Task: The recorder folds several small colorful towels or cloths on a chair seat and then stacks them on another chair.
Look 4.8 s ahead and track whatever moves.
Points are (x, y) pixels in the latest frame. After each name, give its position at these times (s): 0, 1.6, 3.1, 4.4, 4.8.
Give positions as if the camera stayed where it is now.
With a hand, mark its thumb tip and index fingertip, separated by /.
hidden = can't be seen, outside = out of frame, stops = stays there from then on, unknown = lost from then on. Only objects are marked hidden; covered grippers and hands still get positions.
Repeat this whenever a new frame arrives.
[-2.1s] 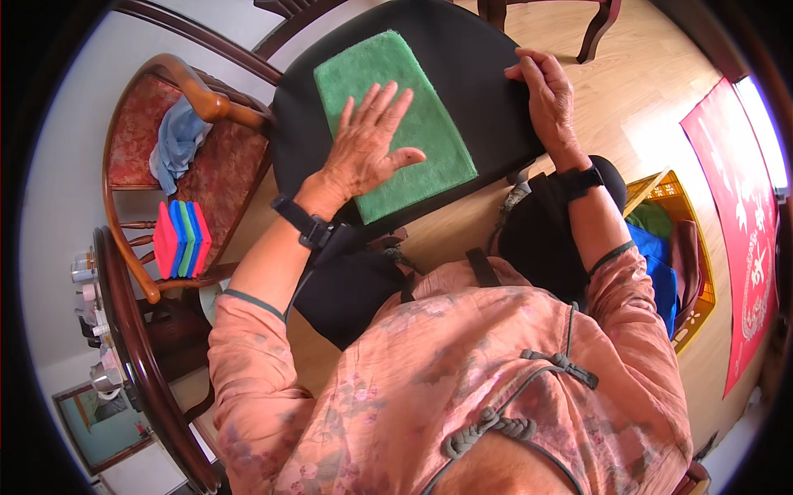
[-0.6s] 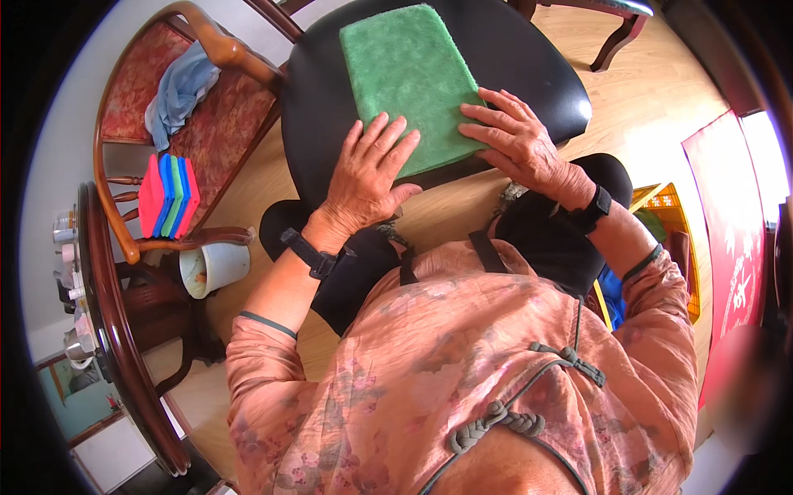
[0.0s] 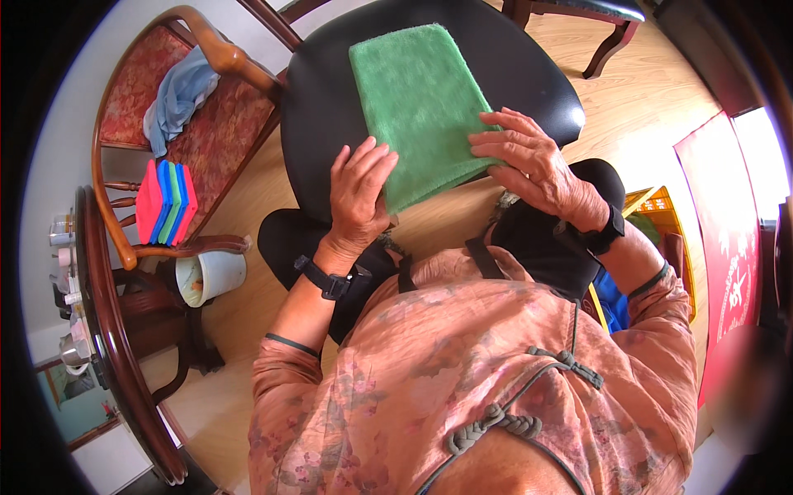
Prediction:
green towel: (421, 116) (430, 139) (420, 109) (415, 107) (410, 86)
left hand: (409, 195)/(393, 156) (401, 189)/(408, 167) (343, 80)/(329, 71) (448, 132)/(437, 74) (449, 77)/(413, 43)
right hand: (494, 172)/(480, 151) (489, 191)/(481, 164) (481, 79)/(488, 76) (505, 69)/(505, 62) (514, 66)/(510, 59)

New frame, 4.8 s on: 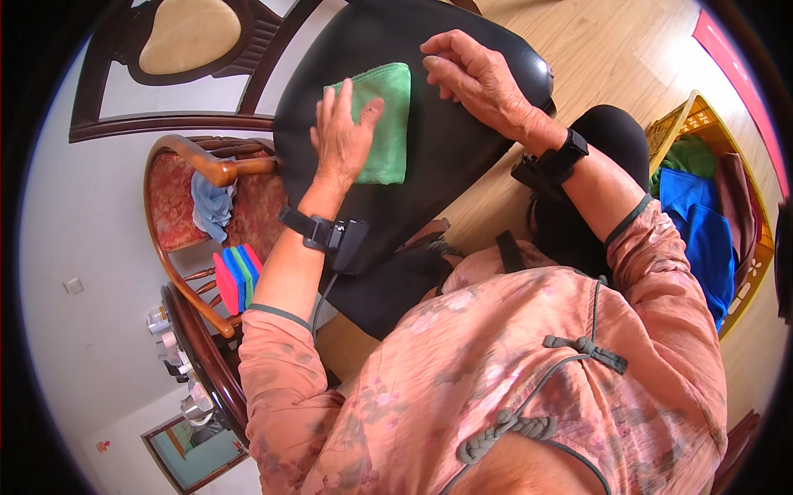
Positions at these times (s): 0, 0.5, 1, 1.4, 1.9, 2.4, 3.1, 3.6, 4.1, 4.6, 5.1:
left hand: (386, 105)/(348, 82) (423, 141)/(392, 85) (399, 117)/(365, 73) (406, 135)/(382, 78) (406, 127)/(375, 72) (412, 118)/(380, 68) stops
right hand: (427, 64)/(425, 55) (428, 65)/(423, 53) (425, 66)/(426, 56) (425, 68)/(425, 58) (423, 141)/(409, 102) (413, 144)/(398, 107) (430, 134)/(406, 110) (442, 131)/(415, 128) (439, 133)/(421, 121) (438, 143)/(419, 130) (438, 137)/(431, 118)

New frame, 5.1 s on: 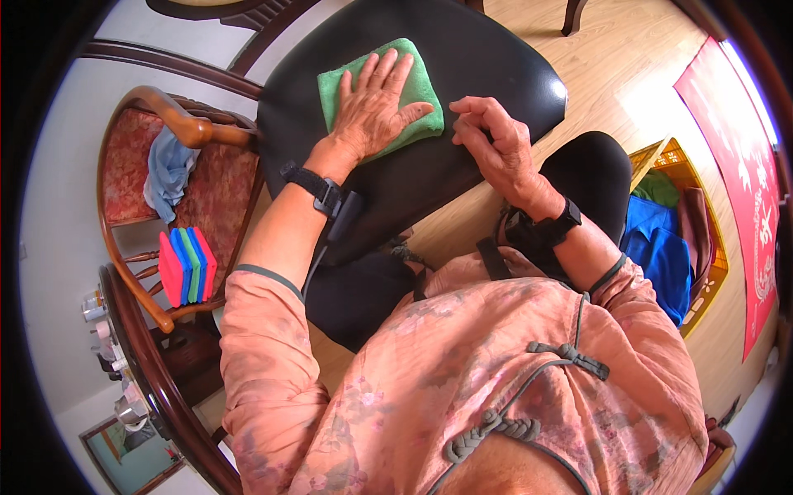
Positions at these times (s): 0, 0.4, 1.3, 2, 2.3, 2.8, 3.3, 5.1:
left hand: (429, 111)/(406, 57) (430, 103)/(400, 53) (429, 88)/(393, 40) (433, 89)/(402, 43) (389, 98)/(351, 61) (389, 99)/(353, 62) (408, 117)/(382, 67) (422, 103)/(394, 49)
right hand: (459, 131)/(457, 111) (469, 119)/(465, 102) (466, 127)/(463, 111) (456, 141)/(458, 122) (457, 141)/(458, 123) (455, 141)/(456, 127) stops

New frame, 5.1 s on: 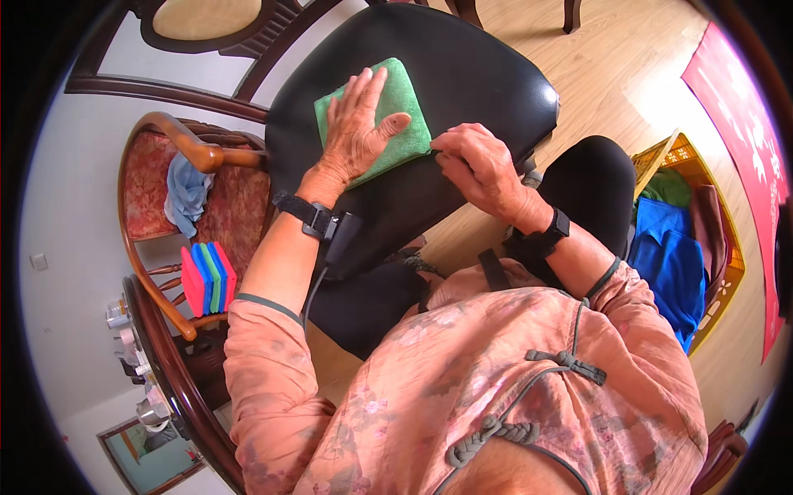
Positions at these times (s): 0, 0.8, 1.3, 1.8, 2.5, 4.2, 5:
left hand: (409, 122)/(382, 68) (413, 127)/(381, 76) (411, 135)/(378, 87) unknown

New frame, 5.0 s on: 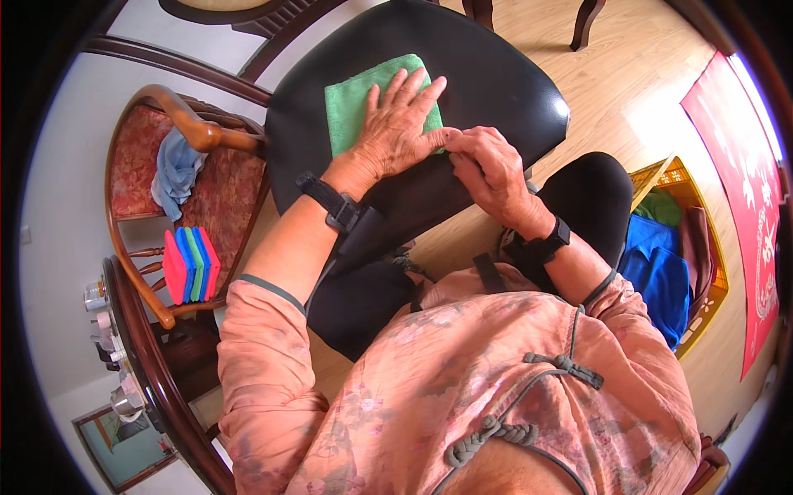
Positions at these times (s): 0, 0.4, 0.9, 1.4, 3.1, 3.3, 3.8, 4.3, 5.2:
right hand: (456, 156)/(455, 149) (456, 156)/(456, 150) (457, 155)/(455, 150) (458, 156)/(455, 150) (458, 154)/(457, 149) (459, 152)/(457, 147) (459, 153)/(458, 150) (471, 141)/(464, 132) (432, 83)/(454, 56)

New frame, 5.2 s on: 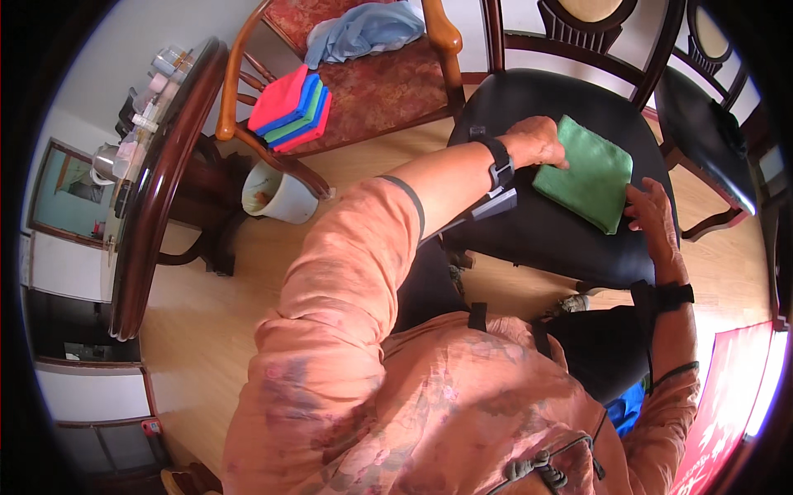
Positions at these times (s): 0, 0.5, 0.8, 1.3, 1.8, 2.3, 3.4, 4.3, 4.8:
green towel: (585, 173) (586, 176) (549, 173) (474, 173) (472, 174) (470, 168) (274, 64) (271, 81) (273, 94)
left hand: (566, 166)/(543, 156) (566, 171)/(547, 163) (525, 169)/(506, 162) (444, 175)/(436, 174) (443, 182)/(447, 180) (448, 170)/(459, 164) (267, 56)/(269, 53) (258, 84)/(262, 83) (262, 99)/(259, 100)
right hand: (629, 188)/(642, 181) (616, 189)/(633, 174) (578, 180)/(600, 161) (505, 173)/(527, 146) (589, 152)/(600, 138) (607, 162)/(609, 147) (615, 169)/(617, 155) (621, 174)/(624, 162) (620, 174)/(623, 162)

